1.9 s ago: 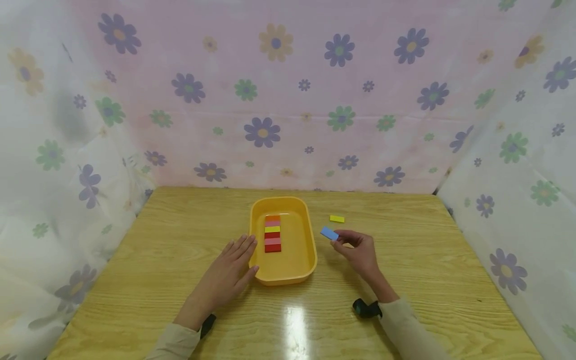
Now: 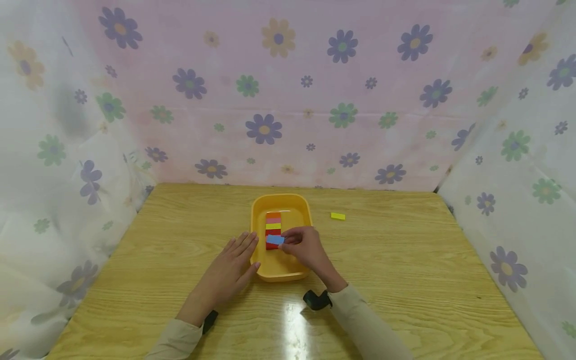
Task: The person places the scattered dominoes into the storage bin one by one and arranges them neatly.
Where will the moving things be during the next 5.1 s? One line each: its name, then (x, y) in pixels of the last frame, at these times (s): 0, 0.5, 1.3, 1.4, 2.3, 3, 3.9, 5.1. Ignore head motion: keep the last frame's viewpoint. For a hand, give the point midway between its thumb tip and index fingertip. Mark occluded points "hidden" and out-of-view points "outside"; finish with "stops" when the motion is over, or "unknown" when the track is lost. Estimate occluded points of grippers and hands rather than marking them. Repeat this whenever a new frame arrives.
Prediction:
blue domino: (275, 240) (275, 248) stops
right hand: (274, 242) (274, 250) (274, 255) (274, 255) (275, 256) (273, 256) (274, 255) (315, 241)

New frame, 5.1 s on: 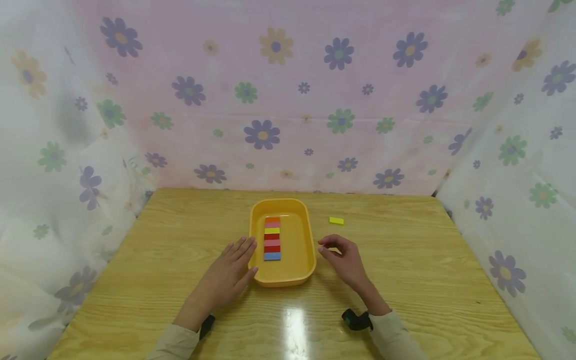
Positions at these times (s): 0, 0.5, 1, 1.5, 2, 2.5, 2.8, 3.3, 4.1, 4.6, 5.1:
yellow domino: (337, 221) (337, 221) (337, 221) (337, 221) (337, 220) (338, 218) (337, 217) (329, 219) (304, 236) (287, 239) (277, 248)
right hand: (313, 246) (333, 239) (342, 223) (339, 221) (335, 222) (335, 222) (335, 220) (327, 223) (302, 242) (286, 242) (275, 250)

